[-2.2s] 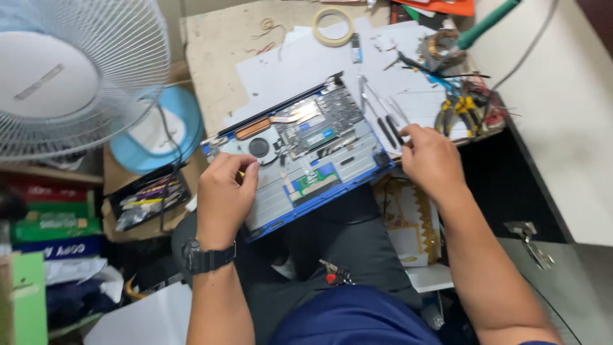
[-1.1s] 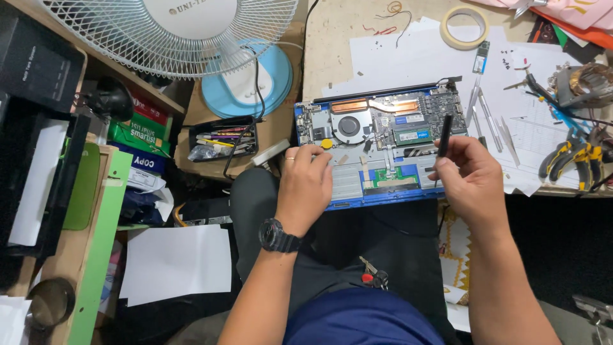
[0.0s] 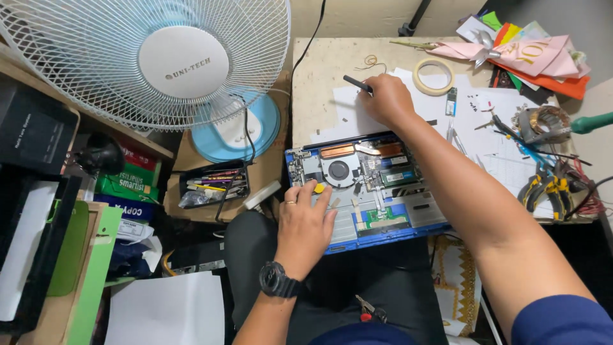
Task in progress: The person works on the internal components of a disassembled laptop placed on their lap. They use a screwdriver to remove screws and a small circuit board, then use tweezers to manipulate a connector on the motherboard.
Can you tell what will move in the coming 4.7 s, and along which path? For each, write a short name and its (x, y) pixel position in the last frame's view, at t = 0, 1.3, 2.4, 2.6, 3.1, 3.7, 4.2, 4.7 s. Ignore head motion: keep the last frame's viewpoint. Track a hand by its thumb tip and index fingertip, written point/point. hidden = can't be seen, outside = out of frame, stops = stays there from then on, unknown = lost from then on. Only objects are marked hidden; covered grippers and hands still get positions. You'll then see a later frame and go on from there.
black precision screwdriver: (362, 86) (381, 101) (400, 139) (397, 142) (394, 150) (489, 141) (465, 137) (360, 99)
left hand: (334, 214)/(328, 189) (346, 192)/(351, 171) (336, 188)/(344, 168) (338, 191)/(342, 173) (322, 194)/(326, 188) (331, 205)/(335, 191) stops
right hand: (363, 93)/(363, 87) (379, 116)/(379, 119) (394, 159)/(394, 160) (390, 162)/(390, 161) (389, 167)/(389, 170) (483, 150)/(488, 150) (467, 146)/(470, 149) (369, 110)/(373, 109)

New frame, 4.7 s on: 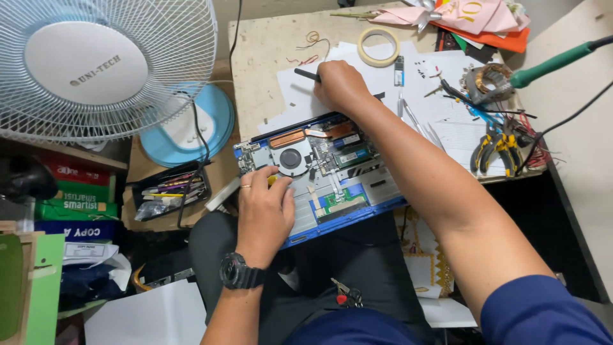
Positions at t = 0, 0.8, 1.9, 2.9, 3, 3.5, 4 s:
black precision screwdriver: (309, 76) (462, 120) (367, 134) (345, 139) (344, 139) (340, 180) (326, 187)
silver metal tweezers: (436, 137) (472, 137) (331, 163) (330, 159) (330, 158) (325, 178) (318, 178)
left hand: (291, 192)/(290, 181) (321, 198)/(322, 187) (296, 181)/(292, 165) (297, 175)/(293, 170) stops
right hand: (320, 86)/(324, 84) (452, 134)/(455, 127) (344, 151)/(349, 141) (331, 152)/(340, 145) (331, 153)/(339, 145) (339, 177)/(341, 170) (334, 182)/(331, 179)

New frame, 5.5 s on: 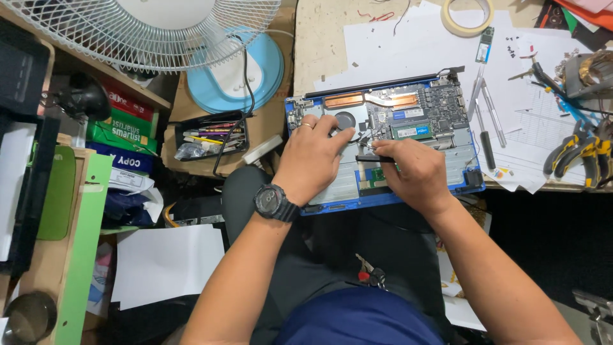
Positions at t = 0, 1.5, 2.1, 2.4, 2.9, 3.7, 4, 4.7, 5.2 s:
black precision screwdriver: (374, 159) (530, 128) (372, 143) (372, 140) (368, 145) (404, 40) (372, 39) (375, 41) (375, 107)
silver metal tweezers: (372, 147) (515, 122) (515, 132) stops
left hand: (335, 153)/(352, 131) (347, 151)/(362, 134) stops
right hand: (384, 155)/(382, 151) (520, 130)/(519, 124) (388, 147)/(369, 125) (388, 145)/(367, 122) (387, 147)/(366, 123) (398, 46)/(403, 41) (378, 47)/(382, 41) (375, 55)/(387, 52) (379, 112)/(376, 104)

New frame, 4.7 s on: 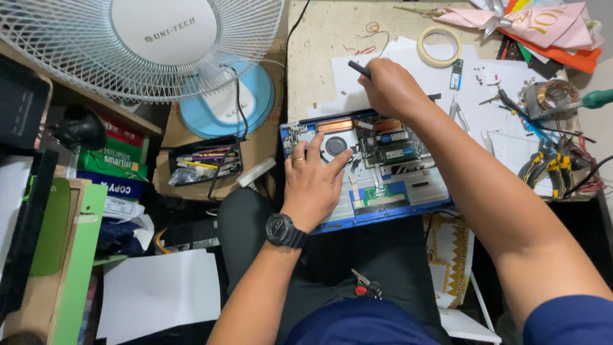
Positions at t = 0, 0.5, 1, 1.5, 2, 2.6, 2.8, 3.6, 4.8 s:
black precision screwdriver: (361, 70) (365, 130) (360, 139) (368, 144) (372, 142) (415, 93) (408, 109) (393, 115) (376, 116)
left hand: (340, 173)/(350, 154) (340, 170)/(351, 151) (340, 171)/(350, 153) (345, 171)/(351, 151) (366, 178)/(354, 155) (366, 178)/(356, 156) (368, 182)/(356, 156) (380, 193)/(356, 159) (379, 191)/(359, 163)
right hand: (362, 83)/(373, 80) (368, 134)/(366, 128) (367, 140)/(364, 134) (370, 149)/(361, 139) (370, 147)/(365, 137) (400, 110)/(400, 99) (381, 126)/(393, 110) (373, 125)/(383, 115) (357, 129)/(379, 90)

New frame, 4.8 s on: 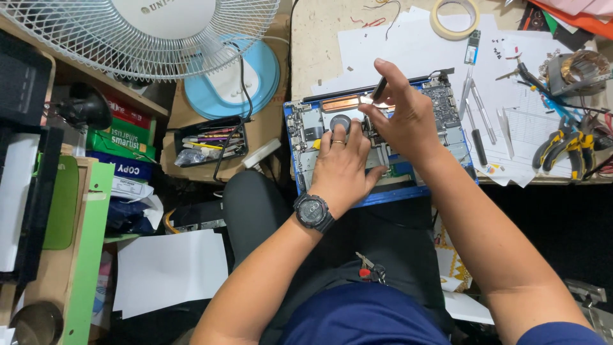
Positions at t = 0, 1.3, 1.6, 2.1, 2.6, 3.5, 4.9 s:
black precision screwdriver: (379, 90) (381, 84) (376, 84) outside (371, 30) (372, 71) (328, 108)
left hand: (382, 170)/(362, 141) (381, 166)/(360, 139) (381, 166)/(361, 138) (381, 168)/(359, 138) (378, 167)/(356, 133) (375, 167)/(355, 128) (367, 176)/(348, 145)
right hand: (360, 106)/(382, 60) (379, 91)/(374, 57) (373, 90)/(367, 65) (398, 9)/outside (371, 33)/(367, 32) (369, 79)/(369, 73) (330, 115)/(329, 106)

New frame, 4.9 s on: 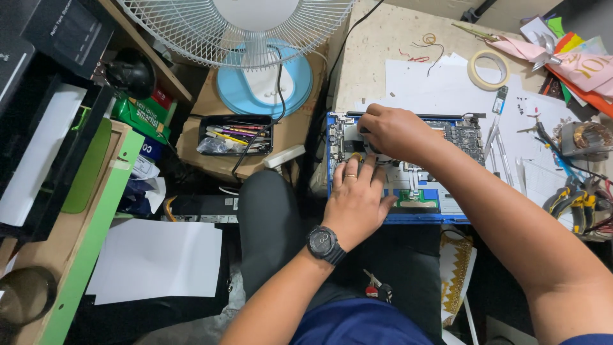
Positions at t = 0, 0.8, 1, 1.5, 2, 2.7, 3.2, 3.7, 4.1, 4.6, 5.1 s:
black precision screwdriver: (363, 129) (364, 131) (363, 132) (362, 134) (370, 142) (424, 99) (400, 110) (390, 114) (386, 114) (379, 109) (379, 115)
right hand: (364, 136)/(364, 128) (367, 139)/(367, 127) (365, 140)/(366, 128) (365, 141)/(369, 130) (372, 149)/(360, 139) (420, 98)/(416, 85) (377, 123)/(386, 112) (372, 128)/(379, 117) (369, 128)/(376, 115) (359, 126)/(402, 78) (365, 118)/(377, 89)

